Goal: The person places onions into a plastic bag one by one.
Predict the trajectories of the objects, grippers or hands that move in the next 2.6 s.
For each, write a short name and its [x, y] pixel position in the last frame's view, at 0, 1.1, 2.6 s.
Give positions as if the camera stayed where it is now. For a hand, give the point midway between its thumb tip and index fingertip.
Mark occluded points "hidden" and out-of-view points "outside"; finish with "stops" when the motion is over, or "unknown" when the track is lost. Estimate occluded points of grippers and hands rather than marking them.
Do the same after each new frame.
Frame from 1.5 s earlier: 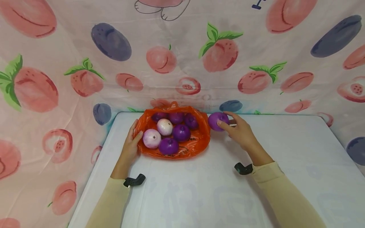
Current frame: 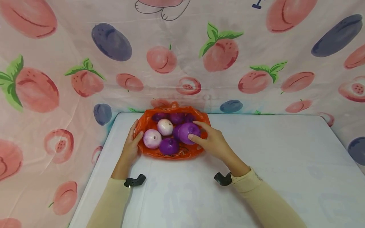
purple onion: [189, 133] [185, 138] [189, 141]

